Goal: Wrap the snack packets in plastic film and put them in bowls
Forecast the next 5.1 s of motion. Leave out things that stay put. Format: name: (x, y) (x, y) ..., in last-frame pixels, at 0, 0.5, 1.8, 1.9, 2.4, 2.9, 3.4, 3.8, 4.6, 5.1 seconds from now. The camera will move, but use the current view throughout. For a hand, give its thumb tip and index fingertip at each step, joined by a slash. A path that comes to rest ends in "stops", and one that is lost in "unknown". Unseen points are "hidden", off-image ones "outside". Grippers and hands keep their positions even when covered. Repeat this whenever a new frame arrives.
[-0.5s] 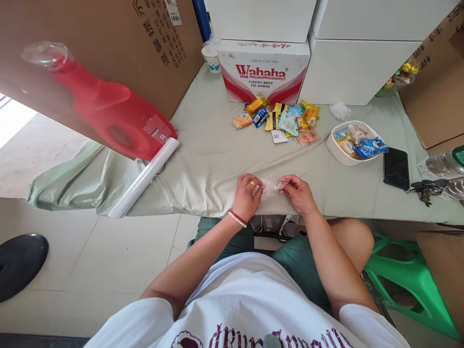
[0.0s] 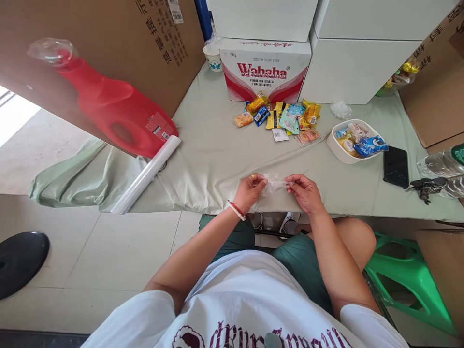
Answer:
clear plastic film piece: (275, 184) (274, 181) (273, 175) (270, 171) (275, 179) (259, 174) (250, 181) (273, 188) (258, 183) (274, 184)
left hand: (271, 182)/(267, 184) (260, 176)/(254, 181) (259, 173)/(250, 178) (254, 171)/(246, 176) (257, 173)/(251, 178) (230, 172)/(224, 173) (261, 191)/(251, 186) (265, 188)/(260, 190) (220, 179)/(215, 178) (253, 165)/(249, 169)
right hand: (288, 183)/(287, 182) (301, 176)/(294, 173) (290, 180)/(290, 181) (298, 177)/(297, 174) (299, 177)/(294, 177) (297, 185)/(293, 187) (268, 209)/(259, 211) (293, 180)/(292, 174) (292, 177)/(291, 182) (301, 175)/(299, 180)

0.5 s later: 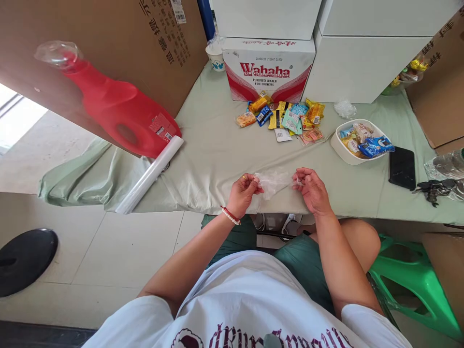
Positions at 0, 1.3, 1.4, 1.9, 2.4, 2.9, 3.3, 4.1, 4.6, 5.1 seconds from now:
clear plastic film piece: (276, 182) (275, 175) (272, 172) (277, 180) (261, 174) (251, 181) (275, 188) (259, 183) (276, 184) (273, 185)
left hand: (262, 177)/(256, 181) (261, 173)/(252, 178) (256, 172)/(247, 177) (258, 173)/(252, 178) (232, 172)/(226, 173) (263, 192)/(252, 186) (267, 189)/(261, 191) (222, 179)/(216, 179) (254, 165)/(250, 169) (252, 173)/(245, 170)
right hand: (303, 177)/(296, 174) (292, 180)/(292, 181) (300, 177)/(299, 175) (301, 177)/(296, 178) (300, 186)/(295, 188) (270, 209)/(261, 212) (295, 181)/(295, 174) (295, 177)/(293, 182) (304, 175)/(301, 180) (302, 176)/(299, 182)

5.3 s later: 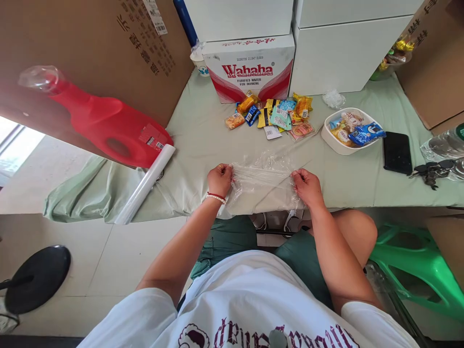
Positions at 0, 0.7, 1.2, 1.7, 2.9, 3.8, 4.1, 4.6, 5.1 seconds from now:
clear plastic film piece: (262, 184) (258, 176) (259, 171) (274, 168) (274, 169) (268, 177) (264, 182) (260, 187) (267, 183)
left hand: (233, 165)/(233, 171) (220, 156)/(223, 164) (226, 154)/(229, 170) (248, 156)/(252, 152) (247, 158)/(254, 140) (245, 207)/(251, 207) (234, 205)/(235, 204) (239, 178)/(238, 175) (239, 167)/(238, 155)
right hand: (292, 172)/(291, 179) (290, 170)/(287, 170) (290, 169)/(287, 171) (288, 171)/(285, 172) (295, 168)/(292, 176) (295, 169)/(292, 175) (293, 170)/(291, 175) (288, 173)/(285, 177) (303, 168)/(299, 164)

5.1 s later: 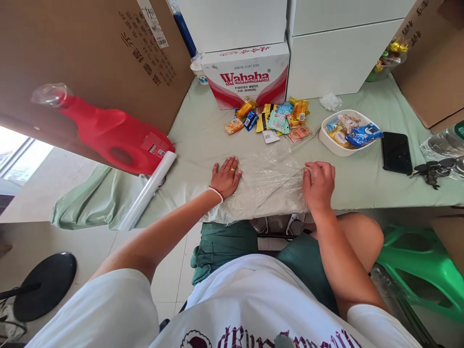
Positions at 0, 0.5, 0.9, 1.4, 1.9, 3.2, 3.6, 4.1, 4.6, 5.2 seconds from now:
clear plastic film piece: (267, 186) (259, 181) (258, 184) (255, 185) (252, 187) (257, 180) (258, 182) (260, 184) (255, 183) (256, 181)
dark blue and yellow snack packet: (250, 120) (250, 120) (250, 120) (270, 130) (242, 139) (254, 135) (246, 173) (250, 175) stops
mint green snack packet: (278, 122) (278, 122) (269, 122) (257, 122) (246, 121) (242, 127) stops
right hand: (301, 170)/(297, 166) (270, 197)/(265, 199) (261, 125)/(254, 122) (263, 132)/(269, 128) (238, 140)/(242, 131) (251, 143)/(248, 129) (250, 181)/(244, 168) (253, 181)/(250, 169) (254, 182)/(250, 168) (257, 183)/(252, 170)

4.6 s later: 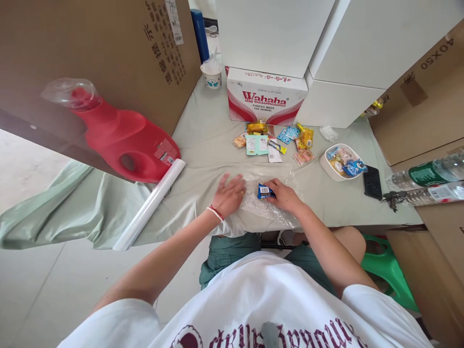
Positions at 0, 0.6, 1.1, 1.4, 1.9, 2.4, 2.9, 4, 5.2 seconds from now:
clear plastic film piece: (268, 199) (269, 198) (265, 197) (265, 197) (262, 190) (267, 185) (268, 185) (267, 192) (277, 191)
left hand: (241, 191)/(244, 190) (256, 205)/(256, 188) (252, 202)/(255, 195) (253, 201)/(255, 203) (236, 188)/(237, 190) (250, 199)/(259, 191) (262, 201)/(267, 198) unknown
right hand: (267, 198)/(263, 185) (270, 200)/(265, 187) (271, 202)/(265, 188) (275, 200)/(275, 183) (291, 196)/(285, 194) (282, 173)/(279, 165) (272, 195)/(262, 196) (276, 201)/(262, 193) (295, 199)/(298, 194)

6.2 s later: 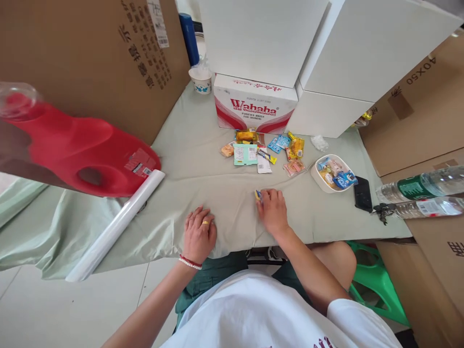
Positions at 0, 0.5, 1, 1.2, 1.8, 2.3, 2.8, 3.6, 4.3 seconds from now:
clear plastic film piece: (259, 196) (343, 158) (325, 164) stops
dark blue and yellow snack packet: (259, 196) (343, 158) (325, 164) stops
clear plastic film piece: (319, 143) (319, 143) (317, 140) (318, 140) (281, 178) (258, 213) (262, 210) (260, 214) (251, 210)
left hand: (210, 222)/(215, 219) (214, 220)/(217, 217) (214, 220)/(216, 216) (214, 220)/(216, 215) (213, 224)/(212, 222) (255, 221)/(248, 206) (265, 224)/(256, 208) (255, 232)/(255, 222) (230, 204)/(232, 208)
right hand: (259, 200)/(259, 192) (354, 148)/(350, 146) (325, 148)/(326, 150) (326, 141)/(326, 135) (287, 180)/(286, 184) (277, 207)/(275, 208) (285, 209)/(286, 210) (289, 206)/(290, 208) (273, 206)/(275, 209)

